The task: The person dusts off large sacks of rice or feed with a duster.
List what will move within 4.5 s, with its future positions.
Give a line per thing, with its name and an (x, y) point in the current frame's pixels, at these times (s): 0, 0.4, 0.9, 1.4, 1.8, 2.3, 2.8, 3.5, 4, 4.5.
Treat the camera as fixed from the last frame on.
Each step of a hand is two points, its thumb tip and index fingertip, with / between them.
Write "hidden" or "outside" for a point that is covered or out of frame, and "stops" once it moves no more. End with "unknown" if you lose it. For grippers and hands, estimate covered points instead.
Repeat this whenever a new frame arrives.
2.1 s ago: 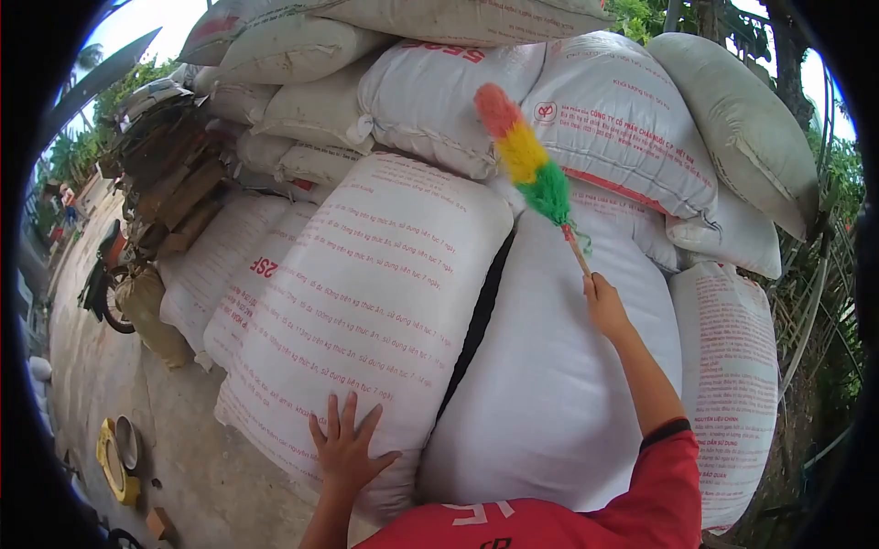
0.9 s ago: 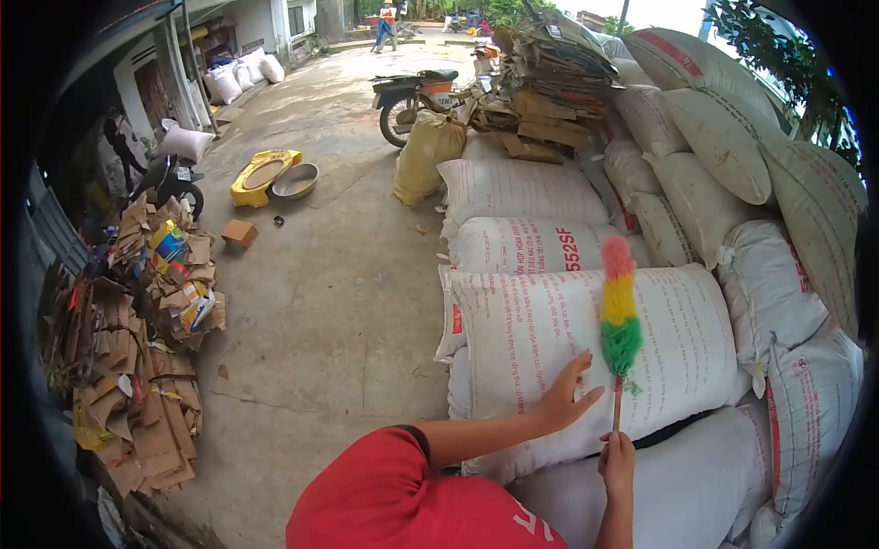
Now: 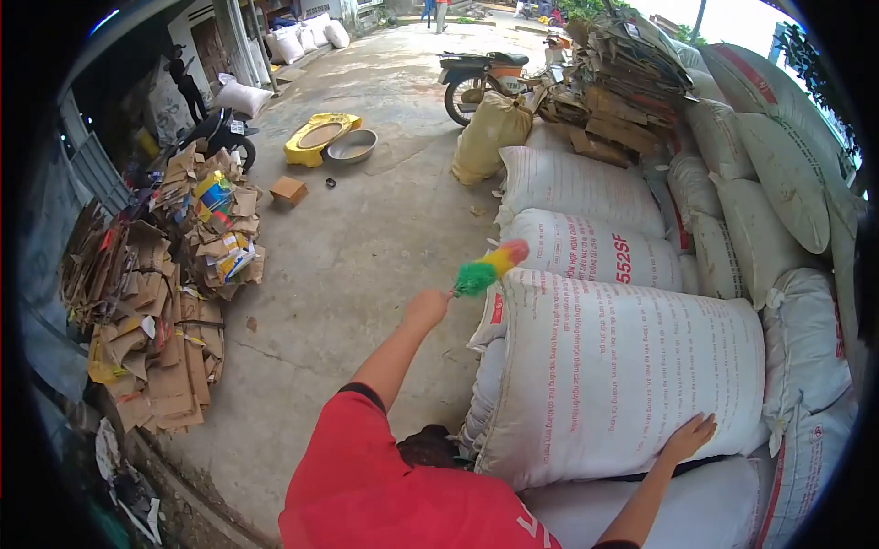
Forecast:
pink, yellow and green feather duster: (485, 270) (556, 326) (553, 310) (502, 292) (451, 337) (424, 420) (486, 388) (492, 337) (523, 342) (527, 334)
left hand: (459, 295)/(450, 302) (487, 324)/(482, 328) (486, 318)/(481, 329) (462, 341)/(461, 355) (447, 386)/(454, 408) (441, 441)/(447, 458) (462, 437)/(461, 451) (467, 389)/(458, 401) (479, 387)/(469, 397) (465, 368)/(449, 374)

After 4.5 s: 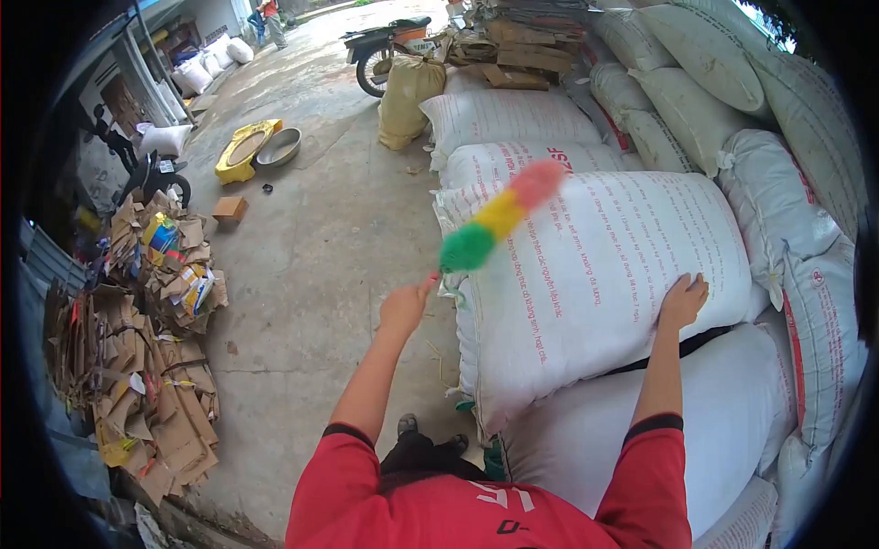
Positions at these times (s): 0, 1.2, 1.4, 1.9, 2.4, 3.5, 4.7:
pink, yellow and green feather duster: (479, 236) (410, 234) (439, 209) (414, 193) (468, 171) (484, 533) hidden
left hand: (428, 287)/(416, 301) (401, 273)/(404, 294) (408, 247)/(414, 269) (393, 227)/(393, 243) (435, 226)/(430, 251) (474, 413)/(545, 375) unknown
right hand: (689, 276)/(701, 275) (689, 273)/(699, 273) (689, 274)/(700, 272) (695, 280)/(705, 280) (554, 267)/(569, 255) outside unknown

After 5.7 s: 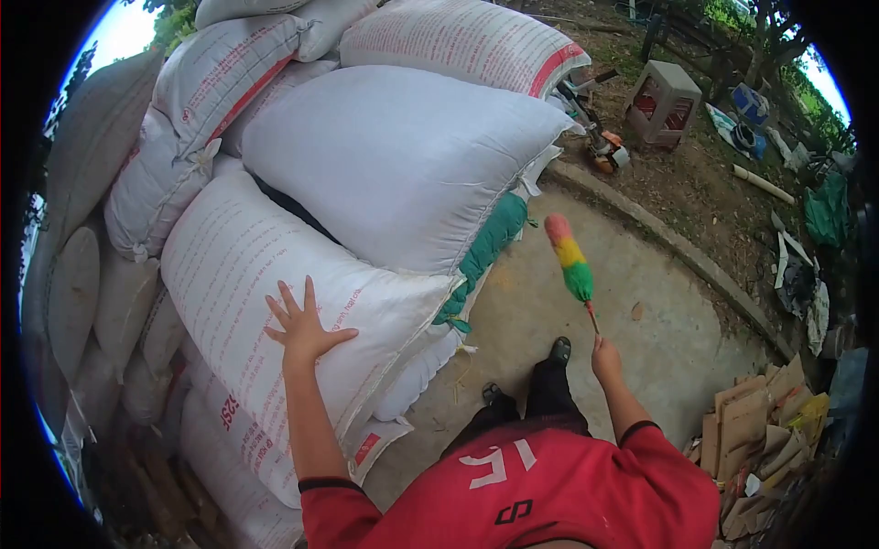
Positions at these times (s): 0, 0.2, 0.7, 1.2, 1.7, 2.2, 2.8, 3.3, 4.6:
pink, yellow and green feather duster: (575, 270) (522, 275) (498, 308) (518, 270) (531, 245) (554, 269) (545, 178) (544, 72) (598, 74)
right hand: (593, 340)/(596, 348) (570, 339)/(572, 347) (563, 331)/(572, 335) (575, 311)/(578, 320) (559, 302)/(558, 314) (556, 306)/(552, 318) (596, 234)/(593, 235) (594, 98)/(600, 105) (604, 109)/(601, 121)

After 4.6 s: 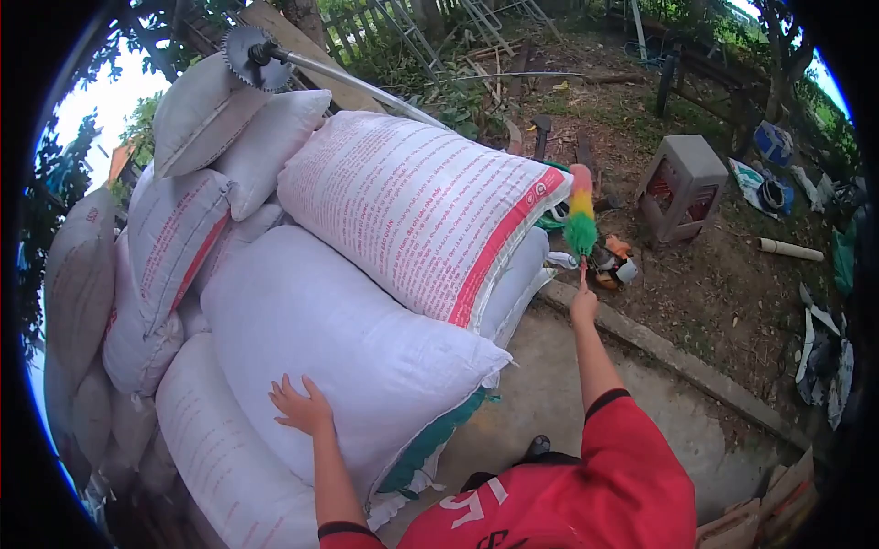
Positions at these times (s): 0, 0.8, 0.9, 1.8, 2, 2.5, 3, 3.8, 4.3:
pink, yellow and green feather duster: (581, 222) (551, 281) (511, 332) (603, 260) (586, 297) (580, 273) (560, 284) (562, 282) (530, 358)
right hand: (582, 283)/(577, 298) (563, 355)/(560, 363) (561, 366)/(562, 372) (601, 326)/(596, 340) (587, 361)/(584, 376) (579, 326)/(576, 341) (567, 340)/(565, 356) (565, 340)/(563, 354) (580, 392)/(584, 398)

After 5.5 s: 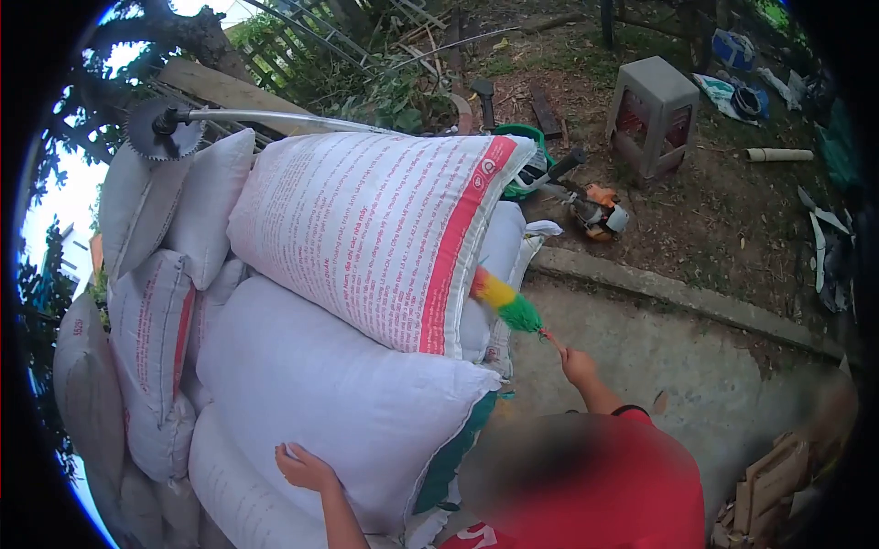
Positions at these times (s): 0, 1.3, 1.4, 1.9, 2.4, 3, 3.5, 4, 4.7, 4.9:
pink, yellow and green feather duster: (511, 306) (560, 331) (558, 314) (334, 229) (260, 212) (219, 231) (218, 203) (218, 207) (225, 306) (179, 277)
right hand: (562, 350)/(569, 356) (574, 376)/(576, 377) (578, 380)/(580, 382) (411, 314)/(432, 316) (324, 247)/(340, 247) (269, 229)/(277, 225) (255, 199)/(265, 196) (247, 200)/(241, 194) (226, 257)/(222, 264) (181, 232)/(175, 233)

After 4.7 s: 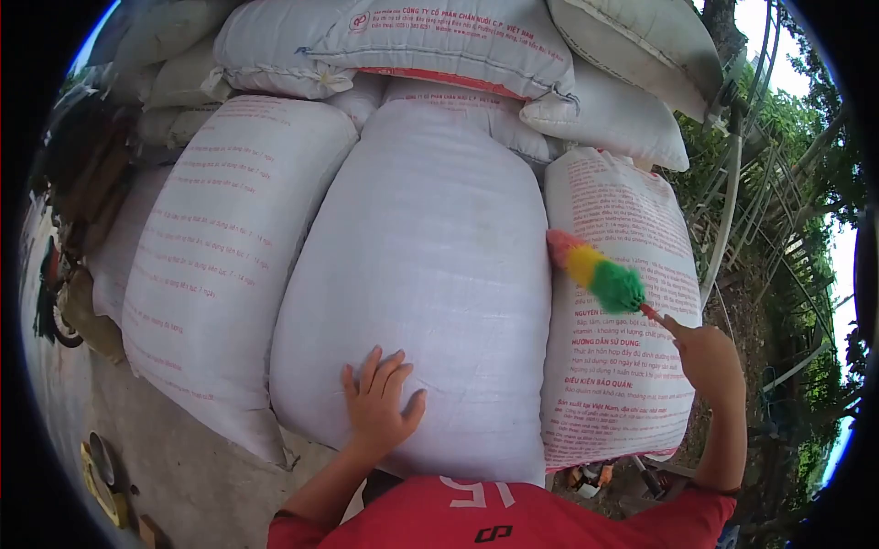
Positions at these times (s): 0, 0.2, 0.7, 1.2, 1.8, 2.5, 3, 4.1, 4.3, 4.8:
pink, yellow and green feather duster: (602, 277) (652, 214) (630, 298) (600, 213) (571, 173) (604, 196) (682, 281) (658, 372) (582, 376) (503, 365)
right hand: (686, 343)/(670, 314) (738, 315)/(732, 282) (741, 270)/(726, 259) (684, 172)/(677, 172) (642, 180)/(638, 173) (659, 263)/(656, 250) (684, 372)/(686, 366) (637, 468)/(634, 470) (601, 472)/(598, 476) (541, 467)/(543, 464)

